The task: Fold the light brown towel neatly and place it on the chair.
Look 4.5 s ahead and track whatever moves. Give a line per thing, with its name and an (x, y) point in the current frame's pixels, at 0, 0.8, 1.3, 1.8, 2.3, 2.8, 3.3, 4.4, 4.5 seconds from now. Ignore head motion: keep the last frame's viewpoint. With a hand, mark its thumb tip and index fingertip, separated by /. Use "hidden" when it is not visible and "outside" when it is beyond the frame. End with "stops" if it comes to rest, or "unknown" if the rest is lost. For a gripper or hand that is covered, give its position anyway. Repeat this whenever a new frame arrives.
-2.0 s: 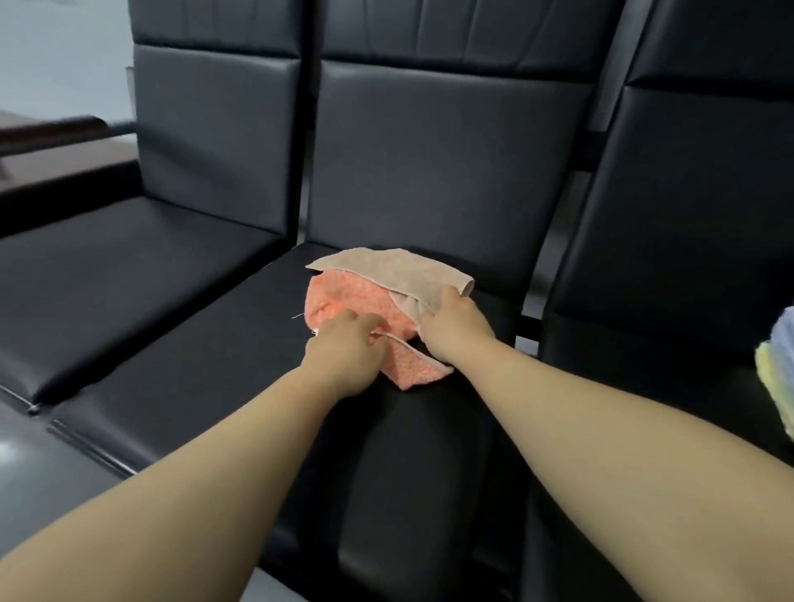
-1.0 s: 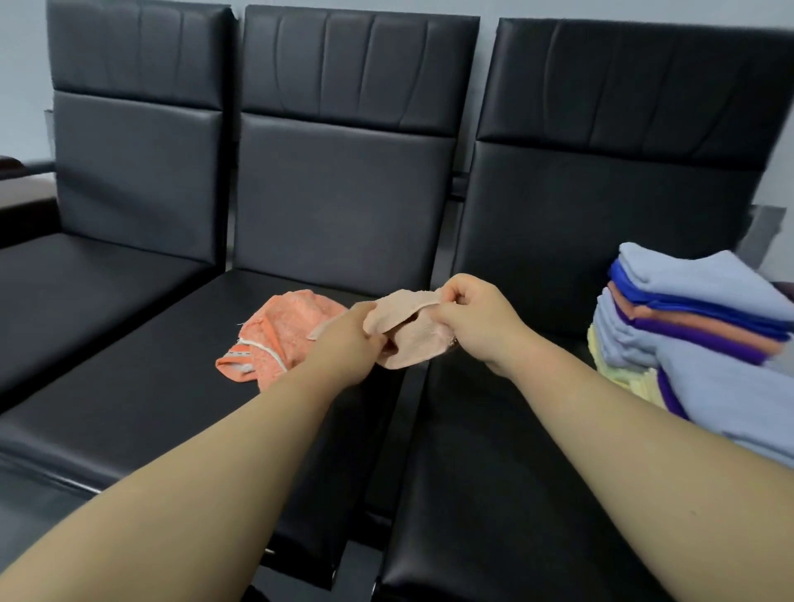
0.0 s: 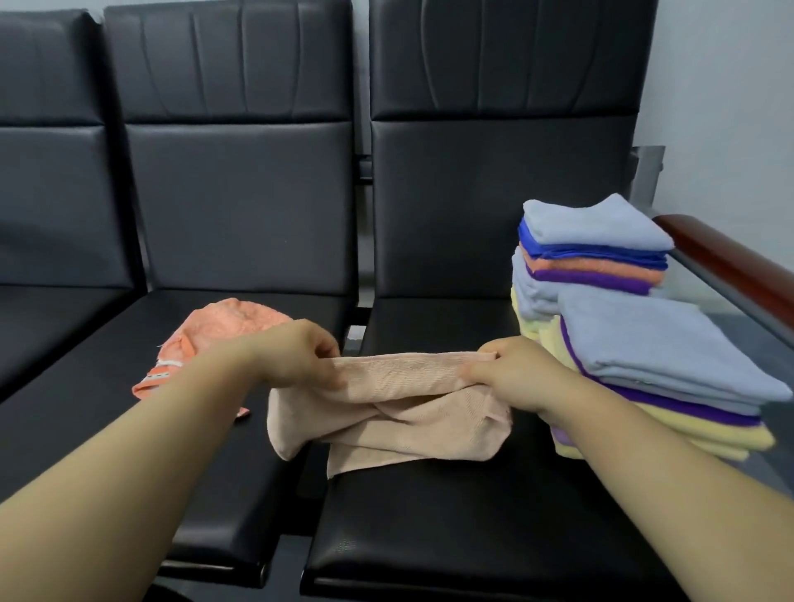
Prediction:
light brown towel: (397, 410) (389, 287) (408, 358) (411, 398) (408, 451) (409, 448) (419, 450) (433, 396) (433, 398)
left hand: (339, 383)/(333, 376) (285, 235)/(302, 227) (309, 371)/(302, 382) (305, 352)/(301, 376) (314, 383)/(318, 397) (320, 373)/(326, 389) (364, 393)/(354, 381) (408, 380)/(411, 356) (408, 388)/(406, 358)
right hand: (459, 370)/(478, 383) (499, 222)/(490, 213) (486, 362)/(477, 376) (510, 357)/(503, 368) (508, 391)/(504, 407) (504, 398)/(507, 416) (479, 411)/(487, 374) (459, 427)/(453, 436) (460, 429)/(453, 437)

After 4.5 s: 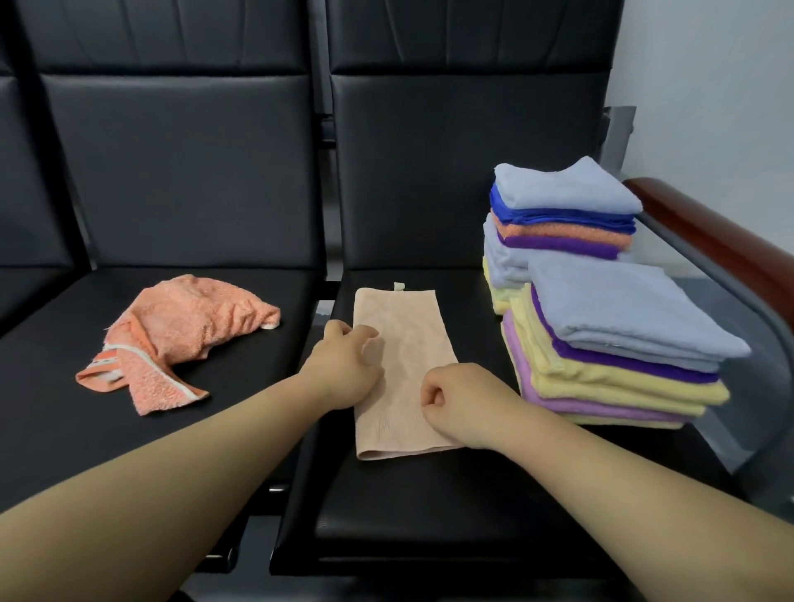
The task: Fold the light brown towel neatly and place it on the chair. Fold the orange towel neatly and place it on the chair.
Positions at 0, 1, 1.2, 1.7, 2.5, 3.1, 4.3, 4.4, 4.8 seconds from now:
light brown towel: (404, 371) (393, 350) (390, 401) (392, 391) (394, 388) (384, 346) (593, 293) (593, 289) (622, 288)
left hand: (379, 362)/(376, 331) (342, 349)/(340, 357) (338, 374)/(333, 382) (341, 331)/(344, 350) (349, 332)/(334, 346) (329, 309)/(328, 324) (563, 243)/(530, 250) (555, 247)/(534, 252) (412, 265)/(399, 269)
right hand: (432, 401)/(424, 409) (438, 367)/(439, 374) (435, 388)/(430, 389) (439, 360)/(447, 371) (433, 348)/(451, 357) (429, 329)/(430, 325) (672, 268)/(682, 262) (665, 269)/(675, 257) (492, 296)/(497, 282)

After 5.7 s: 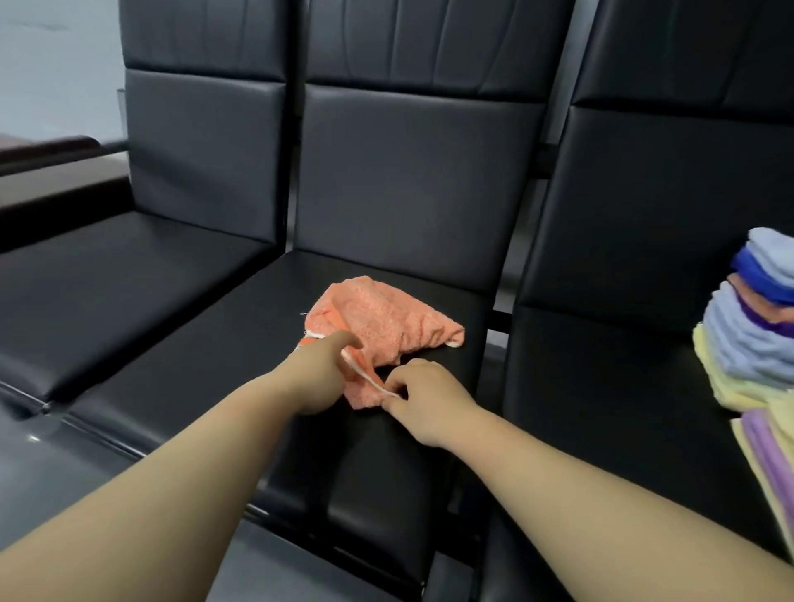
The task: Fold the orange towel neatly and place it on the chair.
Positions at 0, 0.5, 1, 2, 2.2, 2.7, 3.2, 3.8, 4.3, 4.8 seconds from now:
orange towel with white trim: (376, 325) (438, 411) (502, 376) (435, 358) (441, 354) (511, 413) (506, 433) (509, 432) (510, 442) (513, 403)
left hand: (333, 378)/(362, 358) (513, 389)/(489, 388) (586, 347)/(583, 368) (683, 400)/(652, 399) (675, 358)/(658, 372) (628, 329)/(620, 325) (625, 335)/(609, 332) (576, 325)/(594, 315) (645, 390)/(624, 393) (618, 303)/(600, 331)
right hand: (381, 397)/(385, 399) (596, 405)/(609, 404) (705, 364)/(680, 356) (711, 349)/(705, 333) (710, 369)/(699, 349) (643, 425)/(677, 425) (619, 405)/(601, 410) (654, 409)/(697, 417) (667, 401)/(700, 400) (710, 338)/(716, 352)

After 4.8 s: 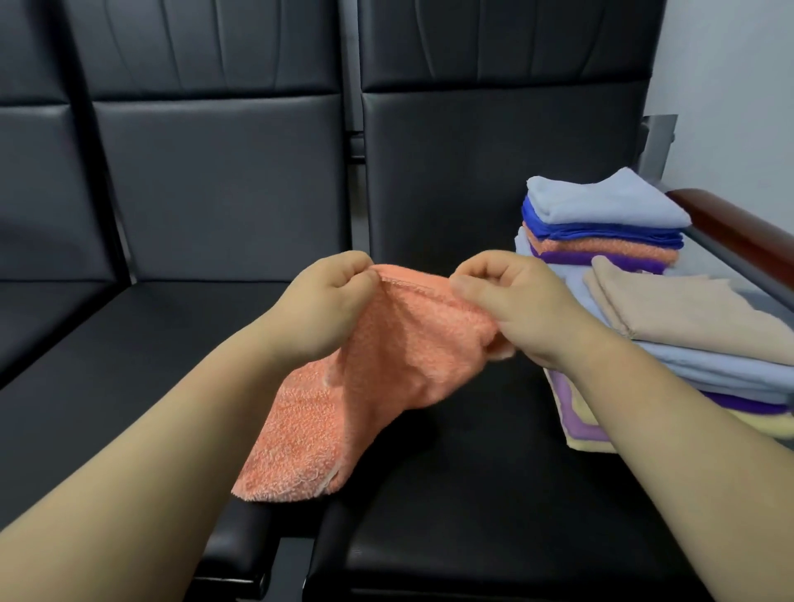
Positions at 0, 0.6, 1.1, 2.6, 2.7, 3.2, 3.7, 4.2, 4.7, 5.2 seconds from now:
orange towel with white trim: (366, 379) (365, 321) (427, 248) (453, 275) (445, 271) (419, 143) (432, 434) (425, 480) (425, 485) (427, 478)
left hand: (372, 270)/(361, 298) (391, 202)/(384, 225) (363, 82)/(375, 82) (342, 186)/(324, 171) (324, 141)/(305, 132) (309, 120)/(323, 102) (380, 433)/(362, 416) (365, 439)/(374, 443) (385, 363)/(363, 377) (391, 373)/(382, 370)
right hand: (444, 282)/(447, 293) (451, 265)/(451, 254) (526, 90)/(524, 96) (519, 156)/(519, 141) (506, 175)/(499, 148) (509, 106)/(530, 110) (469, 404)/(480, 367) (455, 421)/(469, 430) (473, 355)/(480, 366) (489, 341)/(480, 342)

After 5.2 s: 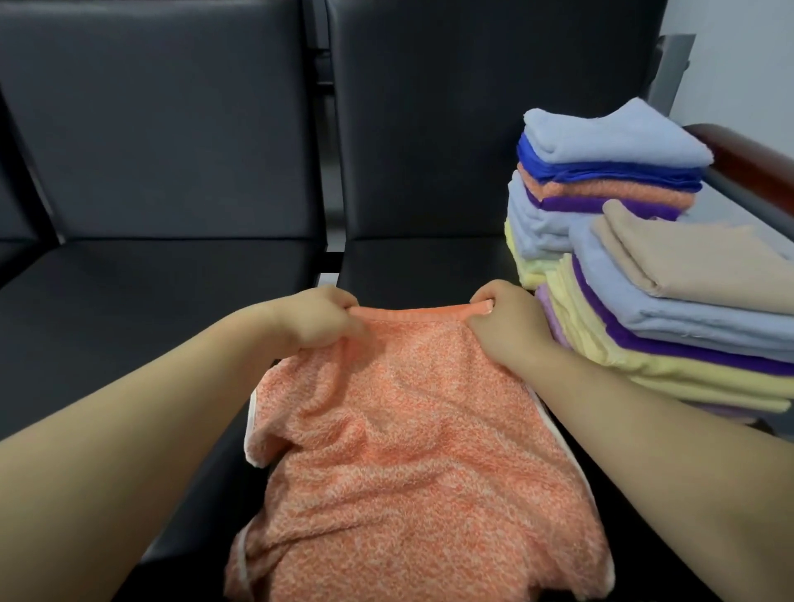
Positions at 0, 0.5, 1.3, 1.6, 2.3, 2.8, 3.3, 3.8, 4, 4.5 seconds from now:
orange towel with white trim: (416, 453) (418, 449) (413, 450) (413, 453) (293, 112) (326, 366) (316, 398) stops
left hand: (373, 341)/(362, 337) (358, 315)/(340, 323) (327, 313)/(304, 315) (270, 315)/(249, 323) outside/(19, 14) (173, 326)/(172, 344) (172, 408)/(176, 422) (194, 339)/(178, 342) (179, 345)/(181, 356) (155, 348)/(166, 331)
right hand: (482, 302)/(471, 303) (475, 301)/(478, 307) (459, 312)/(473, 307) (465, 314)/(476, 311) outside/(511, 26) (457, 331)/(468, 347) (430, 362)/(433, 360) (412, 335)/(423, 344) (414, 337)/(432, 352) (410, 334)/(424, 346)

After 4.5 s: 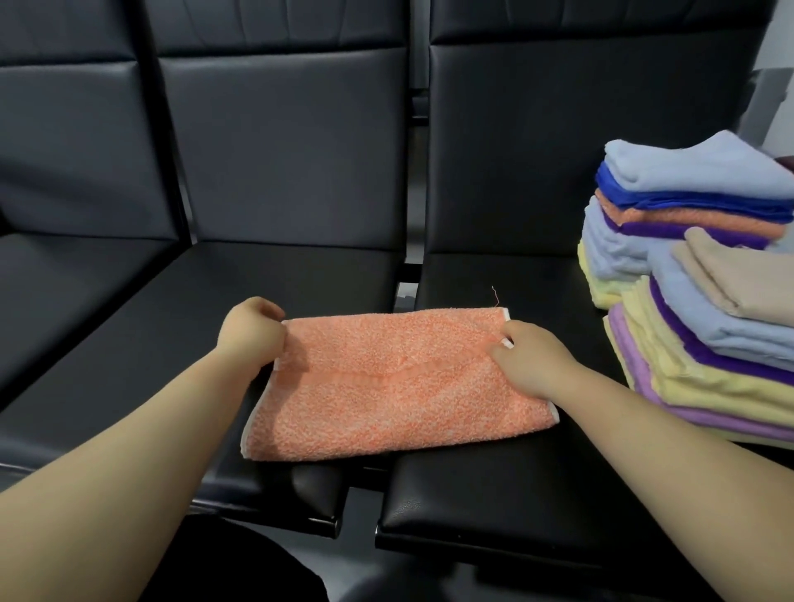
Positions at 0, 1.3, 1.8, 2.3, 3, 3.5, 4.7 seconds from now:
orange towel with white trim: (397, 385) (400, 359) (408, 359) (486, 364) (477, 349) (493, 350) (489, 356)
left hand: (274, 330)/(284, 317) (293, 315)/(288, 321) (312, 319)/(306, 334) (506, 288)/(485, 292) (433, 322)/(396, 316) (452, 323)/(438, 307) (449, 329)/(438, 338)
right hand: (486, 338)/(499, 350) (496, 301)/(494, 315) (508, 332)/(521, 325) (532, 316)/(521, 332) (498, 318)/(521, 301) (532, 291)/(533, 309) (510, 332)/(535, 340)

